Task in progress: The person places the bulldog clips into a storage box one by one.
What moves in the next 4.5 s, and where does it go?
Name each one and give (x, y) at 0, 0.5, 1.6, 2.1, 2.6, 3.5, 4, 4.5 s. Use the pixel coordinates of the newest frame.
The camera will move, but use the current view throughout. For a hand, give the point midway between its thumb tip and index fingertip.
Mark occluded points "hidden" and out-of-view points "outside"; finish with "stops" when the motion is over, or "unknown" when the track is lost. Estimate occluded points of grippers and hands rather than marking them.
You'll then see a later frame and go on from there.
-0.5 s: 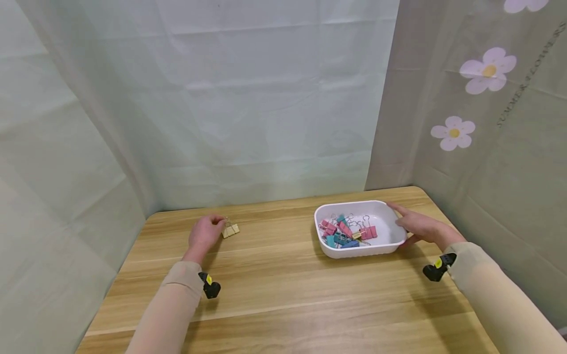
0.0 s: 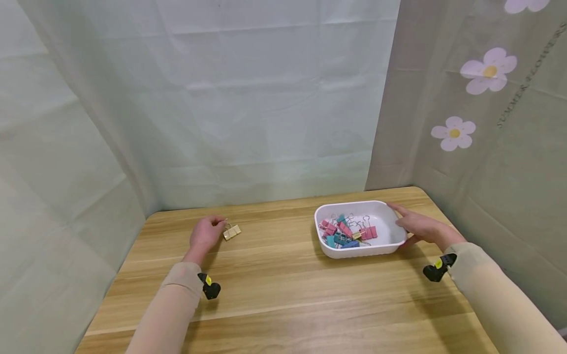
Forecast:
yellow bulldog clip: (232, 232) (230, 230) (235, 217) (239, 211) (244, 208) (260, 202) (272, 200) (285, 201)
left hand: (214, 222) (214, 222) (217, 209) (221, 204) (226, 199) (242, 193) (256, 192) (269, 191)

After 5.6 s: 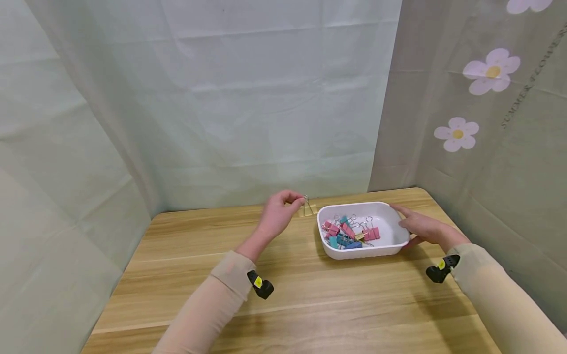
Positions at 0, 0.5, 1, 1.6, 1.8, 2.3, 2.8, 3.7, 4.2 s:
yellow bulldog clip: (308, 209) (317, 213) (325, 215) (331, 218) (333, 218) (336, 219) (336, 220) (332, 235) (332, 235)
left hand: (295, 200) (305, 202) (313, 204) (318, 207) (320, 208) (322, 209) (324, 210) (319, 206) (301, 206)

